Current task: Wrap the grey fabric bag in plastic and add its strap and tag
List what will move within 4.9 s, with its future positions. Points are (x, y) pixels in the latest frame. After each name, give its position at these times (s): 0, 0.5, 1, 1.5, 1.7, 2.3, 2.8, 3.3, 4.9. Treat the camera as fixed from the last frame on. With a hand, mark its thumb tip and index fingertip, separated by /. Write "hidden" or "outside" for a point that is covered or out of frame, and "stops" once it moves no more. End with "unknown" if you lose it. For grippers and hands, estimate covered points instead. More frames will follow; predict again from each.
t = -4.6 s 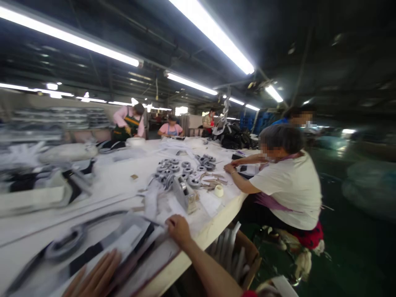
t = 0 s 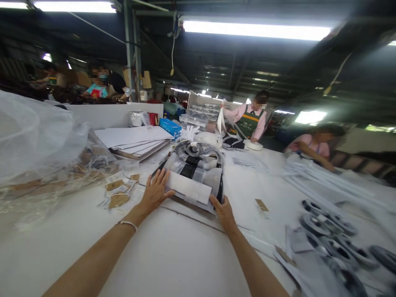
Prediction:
left hand: (173, 189)/(169, 172) outside/(198, 255) outside/(194, 269) outside/(191, 273) outside/(191, 272) outside/(188, 265) (182, 294)/(187, 261) outside/(187, 264) outside/(240, 284)
right hand: (212, 194)/(215, 193) (234, 247)/(232, 233) outside unknown

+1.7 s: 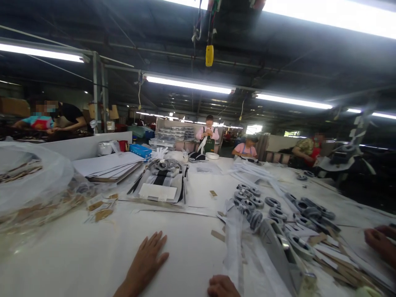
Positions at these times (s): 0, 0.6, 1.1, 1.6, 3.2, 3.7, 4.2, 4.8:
long translucent plastic sleeve: (234, 243) (234, 243) (234, 243) (236, 255) (231, 233) (226, 229) (206, 220) (199, 232)
left hand: (166, 253)/(167, 237) (165, 252)/(166, 236) (163, 251)/(165, 236) (164, 253)/(165, 237) (198, 249)/(193, 226) (222, 253)/(222, 246) (187, 220)/(187, 221) (186, 220)/(184, 220)

